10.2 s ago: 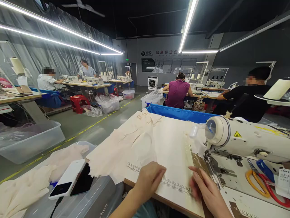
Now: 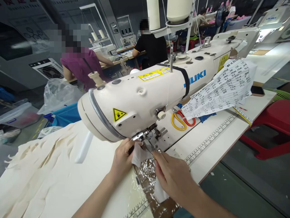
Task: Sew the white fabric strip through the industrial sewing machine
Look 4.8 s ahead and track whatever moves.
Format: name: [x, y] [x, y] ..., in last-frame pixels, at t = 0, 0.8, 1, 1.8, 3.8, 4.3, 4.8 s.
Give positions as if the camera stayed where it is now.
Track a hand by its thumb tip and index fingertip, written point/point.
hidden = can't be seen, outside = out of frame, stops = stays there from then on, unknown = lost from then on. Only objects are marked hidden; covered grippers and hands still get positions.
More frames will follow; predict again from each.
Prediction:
wooden-handled awl: [150, 152] [150, 153] [149, 152] [149, 150] hidden hidden [174, 181]
white fabric piece: [143, 159] [142, 157] [142, 157] [142, 159] [167, 181] [168, 196] [165, 198]
left hand: [138, 145]/[140, 145] [138, 144]/[141, 145] [138, 145]/[141, 145] [138, 145]/[140, 145] [135, 161]/[146, 147] [134, 154]/[145, 146] [135, 152]/[145, 146]

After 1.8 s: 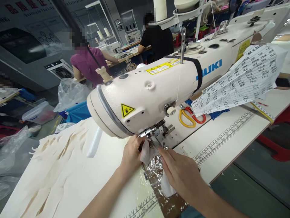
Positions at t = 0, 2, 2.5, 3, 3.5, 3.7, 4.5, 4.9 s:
wooden-handled awl: [156, 147] hidden hidden [183, 179] [184, 166] [180, 164] [163, 173] [153, 194]
white fabric piece: [150, 155] [175, 178] [176, 193] [174, 195] [169, 186] [167, 185] [158, 186] [152, 182]
left hand: [145, 141]/[147, 142] [143, 157]/[153, 144] [141, 151]/[152, 143] [143, 149]/[152, 142] [142, 149]/[151, 141] [142, 151]/[151, 145] [146, 151]/[151, 141] [147, 141]/[149, 144]

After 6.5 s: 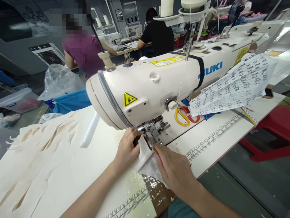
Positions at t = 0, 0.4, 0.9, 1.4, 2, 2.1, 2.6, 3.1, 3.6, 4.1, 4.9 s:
wooden-handled awl: [154, 148] [154, 147] [154, 146] [154, 146] [154, 146] [154, 146] [154, 145] [154, 146] [154, 146] [154, 148] [177, 188]
white fabric piece: [148, 161] [148, 160] [148, 160] [148, 160] [148, 160] [148, 160] [148, 160] [148, 161] [147, 160] [148, 162] [159, 177]
left hand: [142, 137]/[143, 138] [141, 136]/[142, 138] [141, 137]/[142, 138] [140, 137]/[142, 138] [140, 137]/[142, 138] [141, 137]/[142, 138] [140, 137]/[142, 137] [141, 138]/[142, 137] [140, 138]/[141, 139] [136, 141]/[147, 140] [143, 152]/[150, 141]
right hand: [157, 154]/[153, 146] [159, 153]/[154, 145] [159, 154]/[154, 147] [160, 154]/[155, 147] [160, 154]/[154, 147] [159, 153]/[154, 147] [160, 154]/[154, 146] [158, 154]/[154, 146] [159, 153]/[155, 146] [160, 154]/[156, 145] [186, 193]/[172, 180]

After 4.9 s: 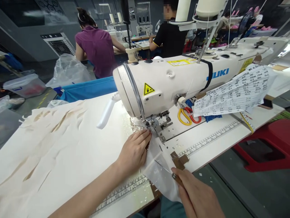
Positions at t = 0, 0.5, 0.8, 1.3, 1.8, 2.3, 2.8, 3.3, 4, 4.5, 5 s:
wooden-handled awl: [175, 177] [170, 165] [168, 161] [163, 159] [159, 152] [164, 158] [182, 156] [183, 156] [185, 157] [164, 163] [152, 149]
white fabric piece: [159, 167] [160, 166] [161, 164] [158, 160] [154, 155] [153, 153] [143, 135] [139, 129] [138, 126] [136, 121] [136, 120]
narrow white binding strip: hidden hidden hidden hidden [171, 166] [171, 166] [171, 166] [171, 166] [171, 166] [157, 145] hidden
left hand: [146, 143]/[152, 135] [149, 144]/[152, 131] [151, 149]/[152, 134] [152, 150]/[154, 137] [148, 142]/[149, 130] [153, 148]/[154, 136] [154, 150]/[154, 137] [155, 152]/[155, 137] [156, 152]/[155, 137] [151, 143]/[151, 132] [150, 142]/[150, 133]
right hand: [182, 182]/[171, 169] [177, 170]/[168, 161] [175, 165]/[166, 157] [170, 164]/[162, 156] [166, 156]/[157, 151] [168, 164]/[159, 157] [179, 158]/[175, 156] [179, 159]/[175, 154] [182, 162]/[179, 148] [160, 160]/[152, 155] [155, 151]/[149, 147]

